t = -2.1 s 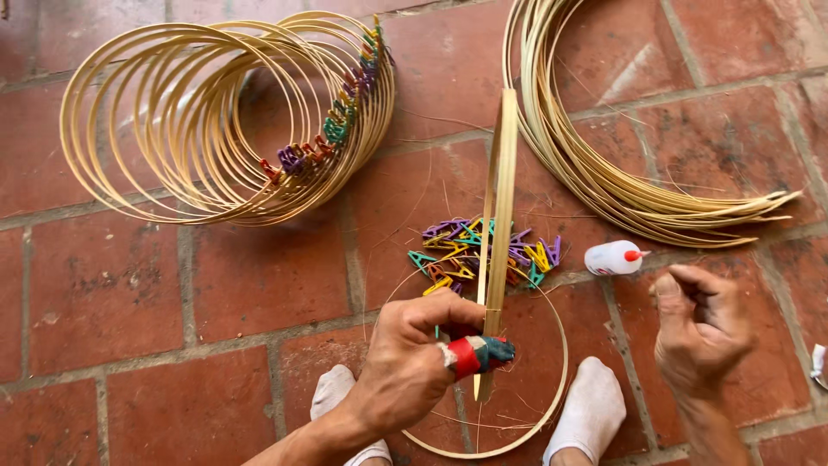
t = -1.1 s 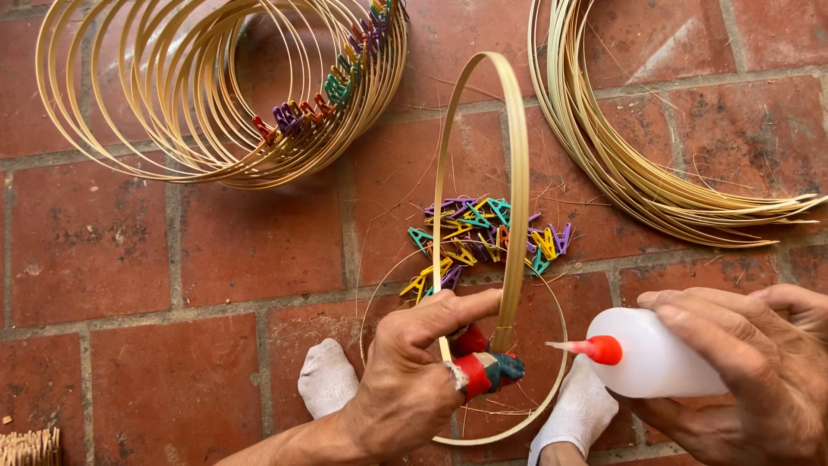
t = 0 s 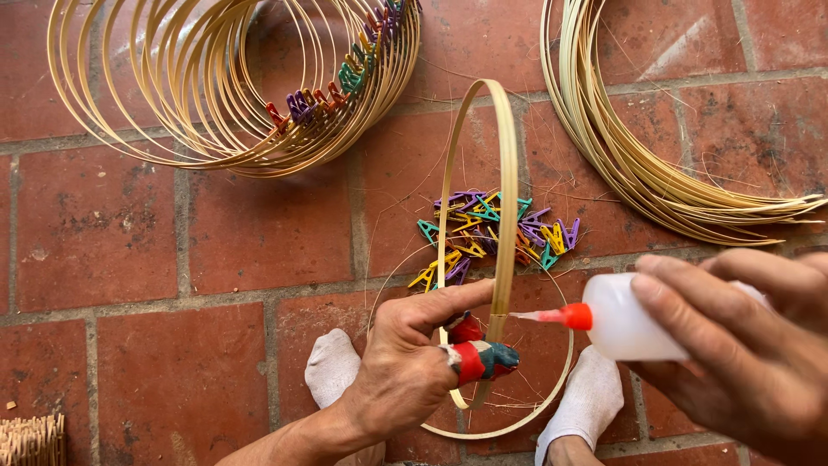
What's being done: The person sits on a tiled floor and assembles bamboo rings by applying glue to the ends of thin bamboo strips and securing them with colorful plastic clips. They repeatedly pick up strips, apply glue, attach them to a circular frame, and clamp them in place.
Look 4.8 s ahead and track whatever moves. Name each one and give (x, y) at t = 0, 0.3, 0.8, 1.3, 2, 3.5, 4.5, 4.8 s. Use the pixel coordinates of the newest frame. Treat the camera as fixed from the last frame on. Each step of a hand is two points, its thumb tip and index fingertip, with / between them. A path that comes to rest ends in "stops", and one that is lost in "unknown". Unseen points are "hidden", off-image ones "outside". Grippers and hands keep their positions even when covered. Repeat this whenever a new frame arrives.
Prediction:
white glue bottle with red nozzle: (647, 317) (646, 255) (630, 275) stops
bamboo strip hoop: (479, 239) (461, 231) (494, 225) (472, 244) (472, 259) (402, 230) outside outside
purple plastic clip: (569, 233) (569, 233) (569, 233) (568, 269) (501, 369) (474, 318) (403, 143) hidden
yellow plastic clip: (554, 238) (554, 238) (554, 238) (554, 238) (554, 238) (438, 298) (321, 171) (164, 78)
left hand: (507, 362)/(505, 286) (445, 347)/(447, 288) (438, 358)/(434, 303) (463, 363)/(464, 313) (467, 392)/(477, 338) (445, 342)/(447, 286) (353, 209)/(343, 179) (169, 84)/(167, 90)
right hand: (621, 359)/(641, 287) (622, 269)/(669, 233) (583, 291)/(579, 272) (578, 288)/(585, 244) (548, 371)/(517, 341) (517, 334)/(563, 249) (501, 287)/(527, 259) (690, 250)/(691, 255)

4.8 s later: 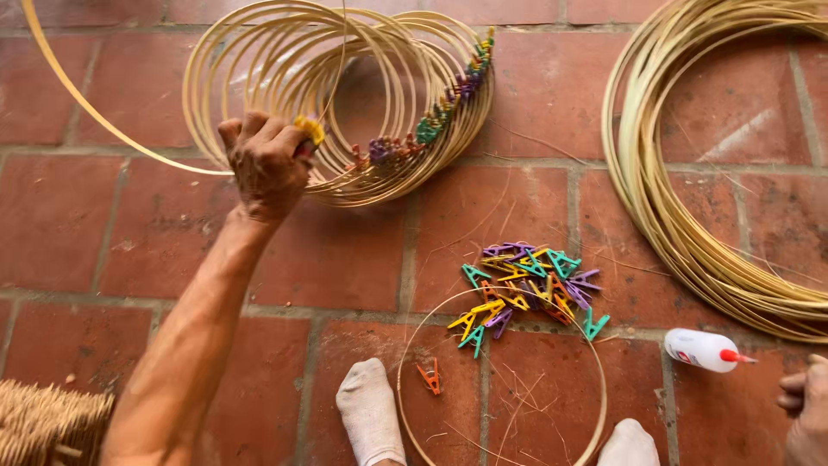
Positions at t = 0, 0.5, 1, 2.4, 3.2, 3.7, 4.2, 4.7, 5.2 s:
bamboo strip hoop: (181, 45) (373, 145) (292, 133) stops
bamboo strip hoop: hidden hidden (631, 244) (471, 377) (491, 409) (485, 428) (492, 436) (493, 412) outside
yellow plastic clip: (309, 129) (336, 184) (330, 173) stops
left hand: (311, 133)/(308, 139) (351, 202)/(354, 195) (302, 227)/(308, 214) (372, 294)/(379, 273) (401, 333)/(408, 322) (506, 340)/(514, 343) (520, 365)/(530, 372) (484, 285)/(498, 280) outside
right hand: (783, 350)/(784, 355) (809, 374)/(792, 378) (787, 353)/(781, 360) (578, 385)/(582, 362) (559, 368)/(555, 359) (551, 376)/(547, 371) (552, 391)/(545, 383) (585, 356)/(583, 353) outside

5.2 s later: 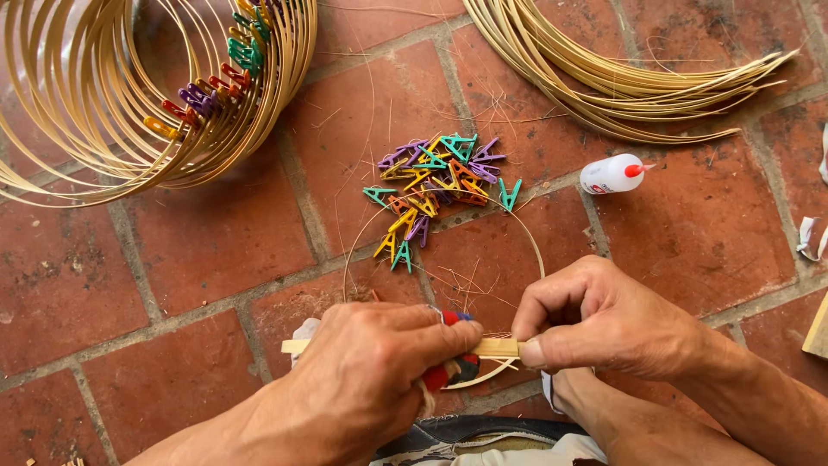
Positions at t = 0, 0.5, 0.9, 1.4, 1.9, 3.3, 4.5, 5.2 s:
white glue bottle with red nozzle: (612, 173) (612, 173) (612, 173) (612, 173) (602, 151) (545, 197) (578, 163) (578, 163)
bamboo strip hoop: (427, 349) (415, 321) (539, 212) (418, 175) (393, 178) (387, 190) (356, 209) (371, 216)
teal plastic clip: (510, 194) (510, 194) (510, 194) (510, 194) (510, 194) (510, 194) (507, 184) (419, 297)
left hand: (441, 370)/(480, 329) (456, 395)/(480, 343) (489, 361)/(509, 352) (446, 284)/(440, 239) (436, 273)/(422, 214) (437, 282)/(423, 226) (385, 315)/(378, 267) (405, 331)/(403, 283)
right hand: (531, 355)/(528, 357) (533, 375)/(543, 371) (529, 364)/(550, 340) (652, 179)/(671, 160) (577, 151)/(618, 124) (544, 237)/(519, 172) (519, 193)/(513, 183) (462, 309)/(434, 286)

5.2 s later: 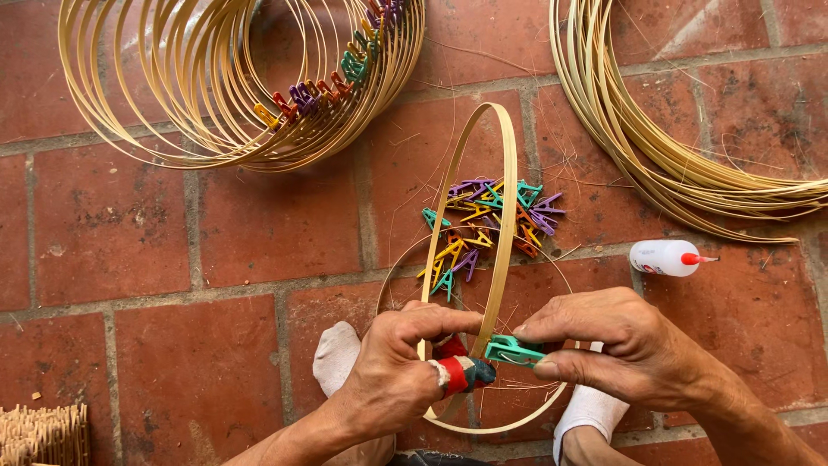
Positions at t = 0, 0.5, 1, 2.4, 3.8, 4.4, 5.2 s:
bamboo strip hoop: (468, 259) (455, 251) (470, 250) (150, 83) (174, 94) stops
bamboo strip hoop: hidden hidden hidden hidden (569, 152) (632, 221) (426, 312)
teal plastic clip: (514, 351) (491, 351) (511, 365) (242, 222) hidden hidden hidden
purple plastic clip: (549, 208) (549, 208) hidden (17, 249) (216, 126) stops
left hand: (482, 376)/(486, 329) (459, 378)/(463, 329) (474, 382)/(483, 330) (173, 247)/(173, 213) (279, 253)/(283, 241) (355, 239)/(373, 236) (316, 229)/(317, 209)
right hand: (544, 370)/(520, 341) (579, 257)/(565, 237) (559, 185)/(569, 194) unknown

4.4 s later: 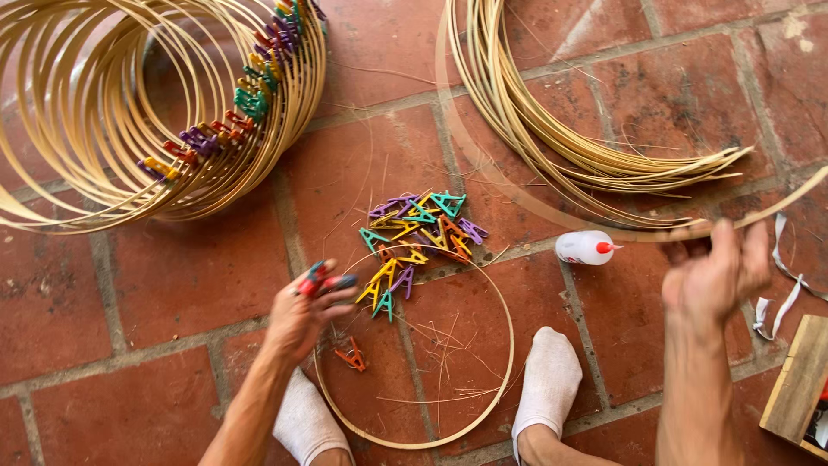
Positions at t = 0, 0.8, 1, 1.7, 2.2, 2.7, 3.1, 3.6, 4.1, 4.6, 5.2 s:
bamboo strip hoop: (569, 214) (395, 329) (399, 317) (415, 353) (409, 375) (411, 378) (406, 366) (403, 391) (393, 433) (441, 378) (429, 244)
left hand: (311, 270)/(331, 263) (271, 266)/(270, 245) (277, 259)/(280, 238) (336, 292)/(345, 282) (419, 306)/(429, 305) (424, 315)/(430, 308) (412, 285)/(421, 283) (368, 329)/(393, 317) outside/(440, 429) outside/(460, 436) (435, 397)/(429, 372)
right hand: (714, 227)/(725, 210) (493, 290)/(491, 271) (496, 287)/(494, 268) (470, 298)/(464, 290) (472, 326)/(464, 316) (456, 320)/(454, 317) (452, 295)/(449, 294) (496, 358)/(497, 364) (487, 449)/(487, 445) (495, 463)/(518, 458) (582, 309)/(611, 294)

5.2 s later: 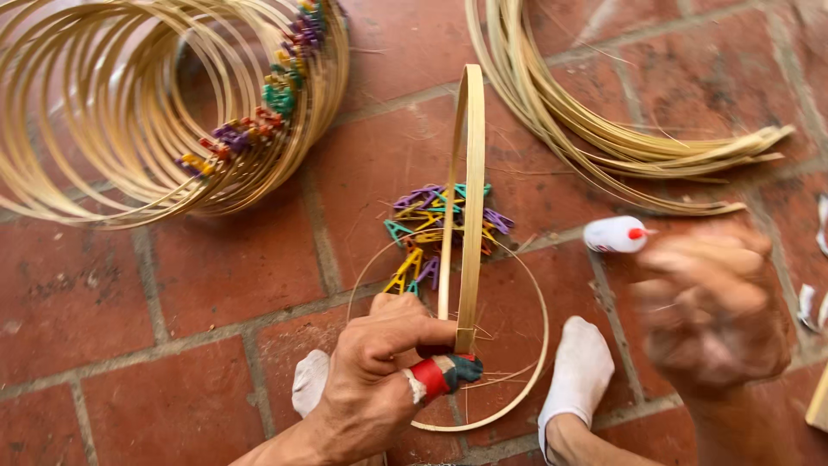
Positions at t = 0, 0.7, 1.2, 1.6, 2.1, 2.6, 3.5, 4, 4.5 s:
white glue bottle with red nozzle: (615, 234) (610, 236) (596, 289) (615, 291) (593, 238) (585, 220) stops
bamboo strip hoop: (462, 220) (446, 211) (437, 204) (436, 199) (427, 197) (353, 166) (382, 183) (367, 169) (357, 187)
purple plastic clip: (497, 221) (497, 221) (497, 221) (497, 221) (497, 221) (497, 221) (458, 291) (465, 283) (408, 283)
left hand: (471, 373)/(464, 349) (467, 343)/(460, 277) (464, 328)/(463, 260) (461, 320)/(462, 256) (444, 316)/(447, 257) (362, 319)/(360, 253) (403, 315)/(400, 268) (390, 305)/(390, 253) (365, 290)/(377, 252)
right hand: (624, 285)/(656, 268) (588, 263)/(627, 214) (591, 333)/(589, 247) (598, 326)/(596, 275) (575, 273)/(606, 200) (583, 252)/(603, 252) (479, 311)/(466, 265) (467, 286)/(456, 260) (397, 340)/(386, 326)

